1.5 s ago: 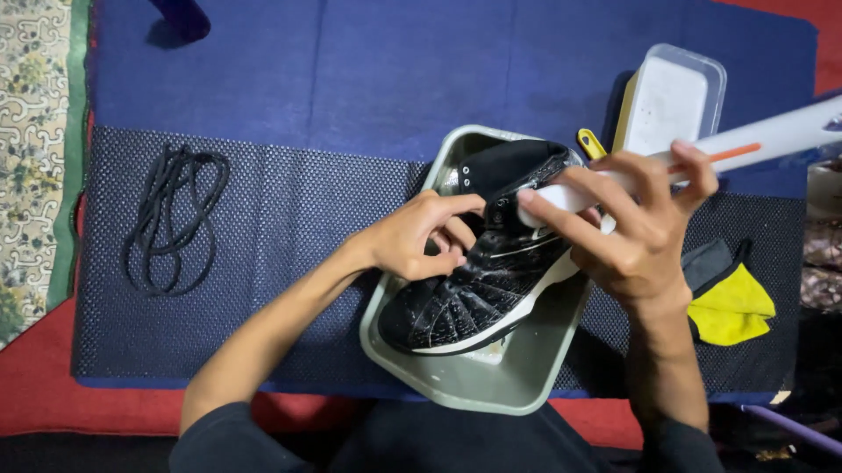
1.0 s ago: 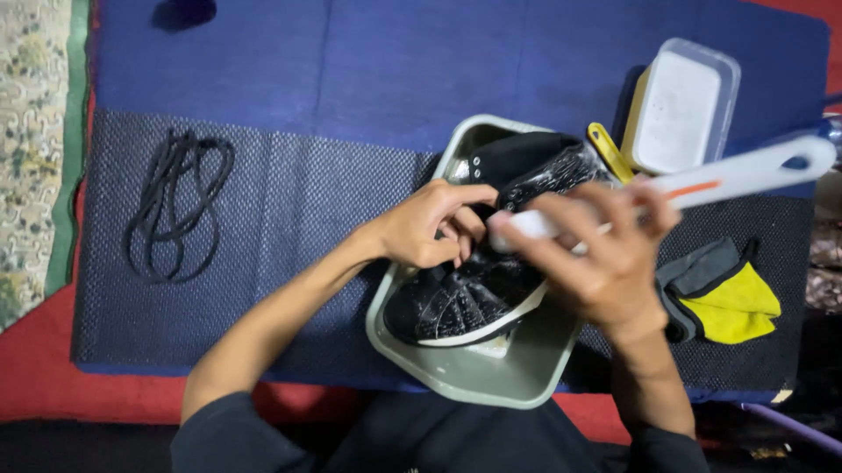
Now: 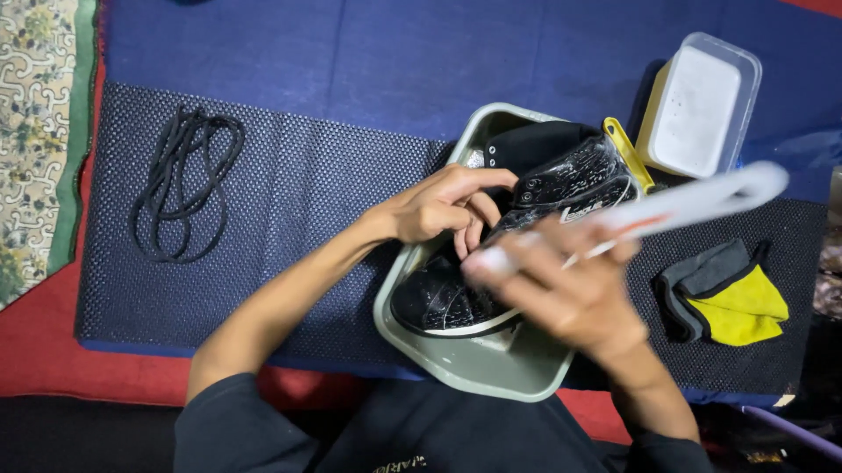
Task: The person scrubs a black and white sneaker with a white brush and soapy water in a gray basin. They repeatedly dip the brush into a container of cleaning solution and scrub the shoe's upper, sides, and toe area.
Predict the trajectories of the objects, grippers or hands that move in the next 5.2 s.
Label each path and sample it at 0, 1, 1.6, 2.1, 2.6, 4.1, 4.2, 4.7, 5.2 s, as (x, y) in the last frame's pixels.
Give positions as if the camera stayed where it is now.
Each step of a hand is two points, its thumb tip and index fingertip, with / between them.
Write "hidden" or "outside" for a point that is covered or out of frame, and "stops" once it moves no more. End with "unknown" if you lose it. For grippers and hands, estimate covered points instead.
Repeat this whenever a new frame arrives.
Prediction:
white scrub brush: (621, 223) (554, 238) (668, 235) (694, 232) (717, 200) (729, 189) (733, 214) (678, 265) (632, 295)
left hand: (462, 225)/(522, 188) (474, 218)/(520, 198) (478, 223)/(506, 210) (482, 228)/(493, 212) (480, 231)/(492, 213) (465, 234)/(510, 199) (459, 235)/(516, 188) stops
right hand: (488, 267)/(474, 264) (465, 280)/(428, 265) (563, 256)/(528, 250) (580, 240)/(555, 238) (587, 204)/(569, 201) (664, 207)/(646, 203) (660, 223)/(634, 222) (598, 272)/(577, 278) (570, 302)/(543, 311)

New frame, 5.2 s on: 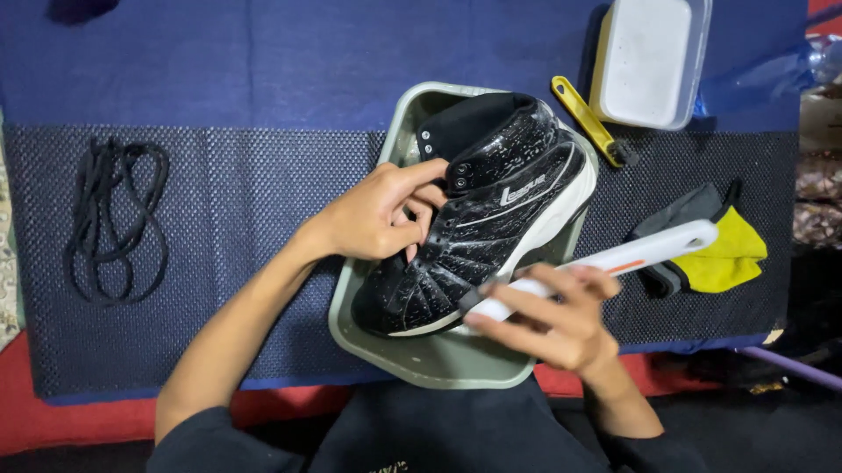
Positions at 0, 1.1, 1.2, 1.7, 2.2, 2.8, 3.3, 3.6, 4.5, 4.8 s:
white scrub brush: (589, 271) (692, 184) (664, 209) (679, 180) (626, 240) (585, 299) (613, 263) (602, 264) (644, 226) (673, 199)
left hand: (410, 229)/(457, 173) (419, 229)/(428, 214) (413, 232)/(448, 190) (409, 233)/(455, 178) (412, 230)/(459, 171) (416, 226)/(424, 205) (419, 227)/(430, 207) (419, 227)/(431, 208) (408, 231)/(457, 172) (416, 230)/(436, 199)
right hand: (528, 287)/(504, 300) (613, 206)/(580, 197) (590, 225)/(552, 226) (605, 195)/(585, 187) (532, 293)/(507, 294) (483, 332)/(465, 331) (504, 314)/(491, 305) (503, 301)/(498, 304) (576, 252)/(546, 246) (604, 214)/(580, 198)

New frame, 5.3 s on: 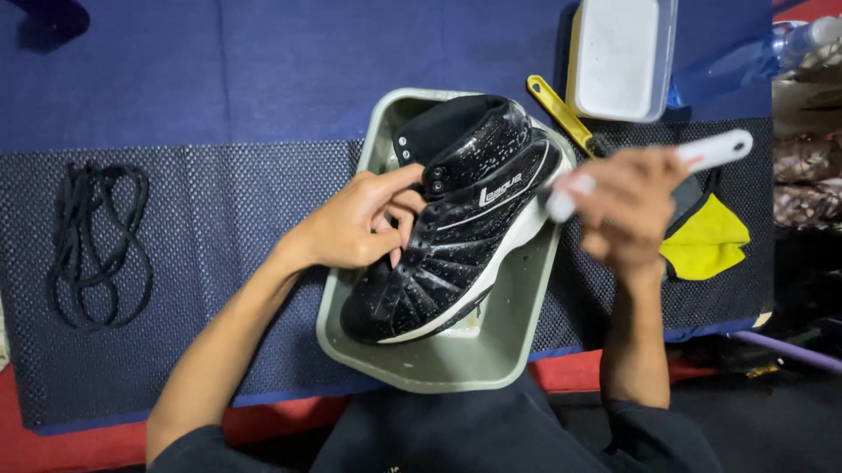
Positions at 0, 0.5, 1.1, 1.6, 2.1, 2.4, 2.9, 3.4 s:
white scrub brush: (647, 171) (638, 154) (634, 154) (666, 169) (671, 108) (648, 97) (643, 83) (634, 88)
left hand: (392, 239)/(439, 180) (391, 238)/(439, 185) (392, 238)/(439, 190) (393, 234)/(425, 205) (397, 234)/(410, 217) stops
right hand: (585, 191)/(564, 190) (586, 168)/(587, 151) (579, 159)/(585, 126) (619, 157)/(620, 112) (617, 87)/(625, 57) (638, 113)/(644, 73) (620, 89)/(623, 81) (622, 95)/(622, 81)

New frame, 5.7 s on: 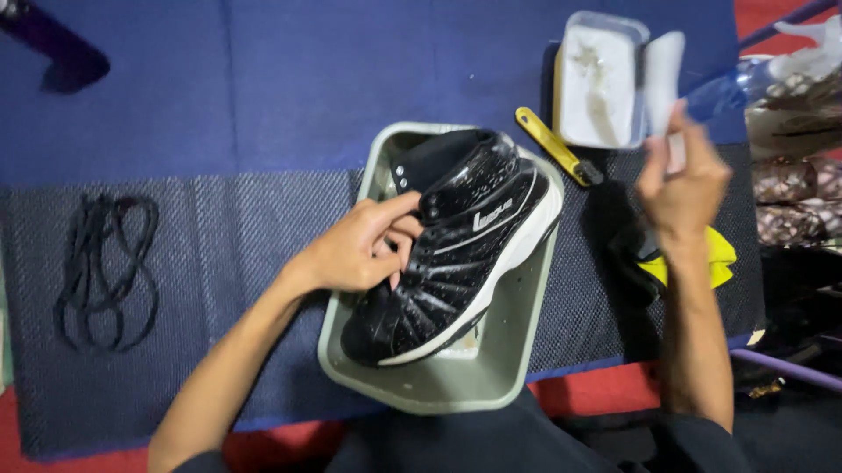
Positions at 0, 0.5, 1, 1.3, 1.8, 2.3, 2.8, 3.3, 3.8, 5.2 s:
white scrub brush: (668, 118) (670, 121) (666, 116) (665, 123) (665, 133) (613, 215) (598, 161) (588, 137) (572, 122) (592, 134)
black and white sneaker: (453, 250) (452, 248) (449, 248) (455, 250) (458, 252) (456, 252) (455, 251) (453, 252) (453, 251) (436, 257)
left hand: (398, 257)/(413, 241) (399, 253)/(410, 240) (403, 254)/(407, 239) (402, 255)/(407, 239) (404, 258)/(406, 241) (401, 256)/(447, 174) (392, 261)/(442, 174) (395, 260)/(442, 177) stops
right hand: (660, 139)/(671, 112) (666, 140)/(674, 121) (671, 138)/(692, 101) (760, 172)/(750, 184) (659, 166)/(689, 129) (597, 213)/(590, 171) (545, 164)/(552, 137) (530, 153)/(534, 127) (514, 147)/(517, 117) (482, 177)/(460, 173)

